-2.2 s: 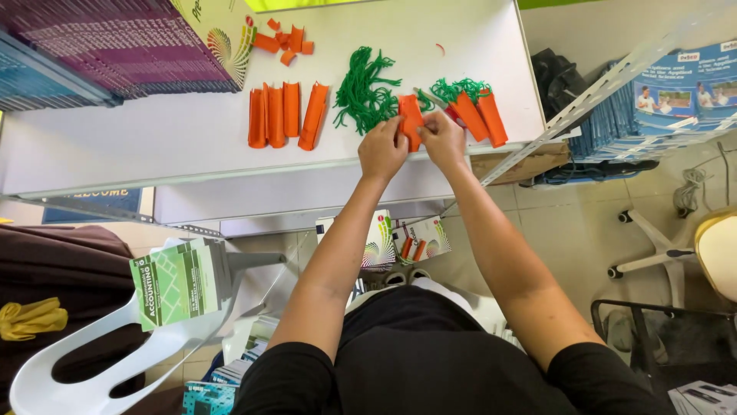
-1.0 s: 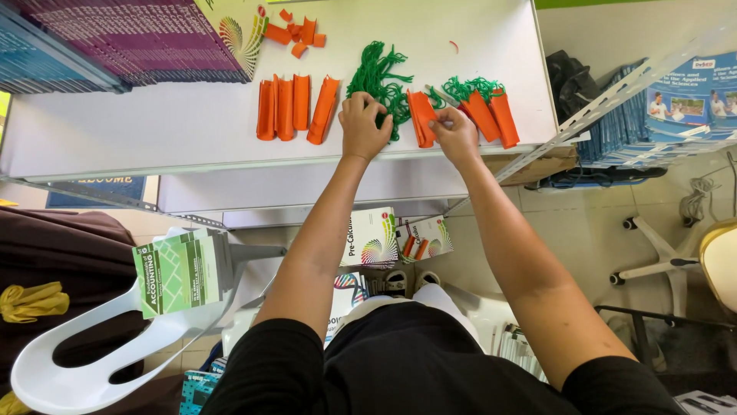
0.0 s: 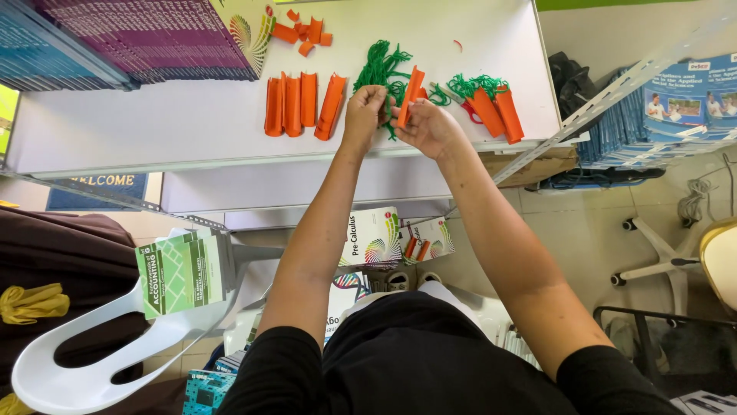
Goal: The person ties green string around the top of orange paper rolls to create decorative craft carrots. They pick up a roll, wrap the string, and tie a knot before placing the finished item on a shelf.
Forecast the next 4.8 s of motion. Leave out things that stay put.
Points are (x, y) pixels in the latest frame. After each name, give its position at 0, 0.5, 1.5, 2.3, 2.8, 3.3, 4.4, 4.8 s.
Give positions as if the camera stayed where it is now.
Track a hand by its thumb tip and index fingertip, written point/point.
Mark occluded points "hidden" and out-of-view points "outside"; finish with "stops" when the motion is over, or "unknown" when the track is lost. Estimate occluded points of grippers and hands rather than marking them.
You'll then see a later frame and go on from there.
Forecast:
orange paper roll: (410, 97) (400, 99) (430, 109) (446, 101) (462, 126) (476, 139) (504, 150) (499, 148)
green yarn strand: (388, 108) (387, 108) (411, 98) (399, 102) (446, 113) (453, 107) (484, 120) (487, 120)
left hand: (380, 88)/(384, 91) (384, 88)/(387, 91) (400, 83)/(390, 78) (391, 92)/(400, 110) (436, 94)/(443, 96) (438, 77)/(447, 80) (465, 80)/(471, 81) (479, 80)/(484, 82)
right hand: (412, 104)/(410, 101) (402, 105)/(404, 101) (435, 114)/(431, 112) (451, 109)/(449, 109) (469, 129)/(466, 129) (481, 141)/(482, 139) (510, 154)/(509, 151) (504, 151)/(504, 150)

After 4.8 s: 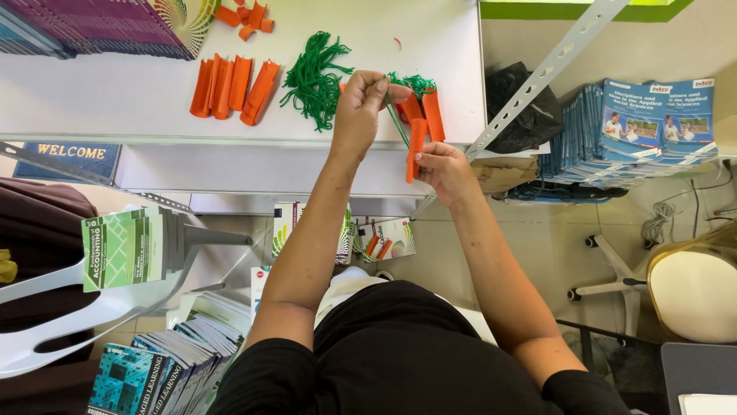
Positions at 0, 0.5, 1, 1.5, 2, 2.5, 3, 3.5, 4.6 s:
orange paper roll: (415, 150) (399, 123) (362, 119) (355, 120) (358, 127) (373, 110) (376, 116) (368, 114) (368, 114)
green yarn strand: (397, 120) (376, 113) (358, 119) (353, 128) (361, 156) (362, 125) (353, 125) (377, 127) (371, 122)
left hand: (382, 79)/(388, 82) (375, 91)/(378, 93) (355, 90)/(360, 91) (332, 97)/(350, 92) (350, 135)/(364, 131) (348, 106)/(354, 109) (347, 102)/(352, 109) (361, 94)/(366, 104) (383, 115)/(382, 125)
right hand: (420, 153)/(420, 152) (404, 125)/(403, 122) (371, 123)/(368, 121) (365, 125)/(359, 121) (369, 131)/(365, 129) (378, 116)/(378, 114) (383, 117)/(392, 114) (372, 102)/(369, 109) (381, 98)/(377, 99)

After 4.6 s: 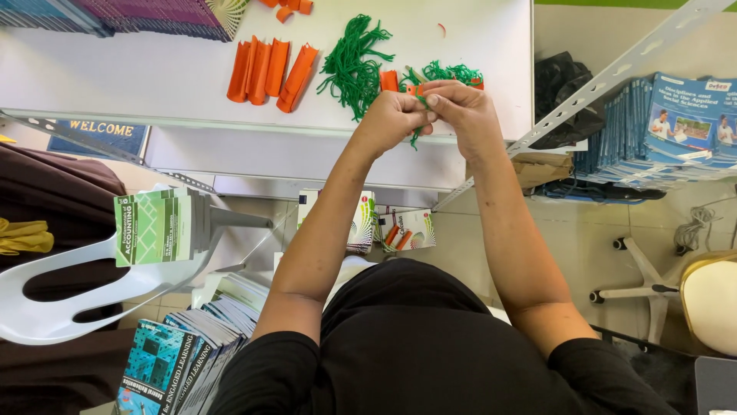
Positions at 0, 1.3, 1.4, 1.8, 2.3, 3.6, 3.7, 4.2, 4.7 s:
green yarn strand: (419, 120) (431, 104) (434, 107) (427, 112) (430, 111) (452, 130) (454, 136) (455, 143) (452, 125)
left hand: (432, 113)/(429, 124) (417, 84)/(421, 83) (424, 86)/(427, 83) (425, 90)/(426, 88) (418, 68)/(424, 74) (441, 87)/(448, 84) (436, 87)/(444, 79) (436, 90)/(435, 77) (405, 102)/(398, 91)
right hand: (433, 96)/(428, 96) (440, 87)/(441, 88) (435, 91)/(436, 91) (431, 95)/(434, 93) (432, 108)/(424, 118) (456, 91)/(454, 96) (460, 89)/(459, 96) (450, 90)/(452, 98) (419, 110)/(421, 114)

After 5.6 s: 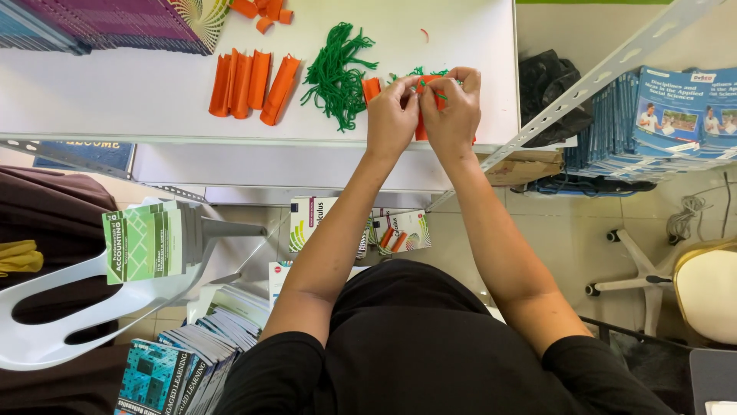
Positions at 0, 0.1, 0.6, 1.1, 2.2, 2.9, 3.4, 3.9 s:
orange paper roll: (424, 111) (423, 111) (425, 109) (440, 112) (444, 118) (425, 114) (423, 117) (420, 121)
green yarn strand: (432, 92) (431, 91) (435, 87) (441, 86) (435, 83) (412, 81) (418, 86) (417, 86)
left hand: (415, 91)/(417, 77) (416, 92)/(418, 76) (418, 91)/(417, 89) (422, 91)/(426, 86) (426, 87)/(432, 84) (393, 84)/(399, 81) (406, 88)/(407, 79) (398, 85)/(399, 79)
right hand: (427, 88)/(431, 89) (427, 89)/(431, 90) (433, 85)/(434, 85) (442, 82)/(441, 82) (441, 89)/(442, 83) (429, 84)/(432, 87) (427, 88)/(429, 88) (425, 93)/(427, 92)

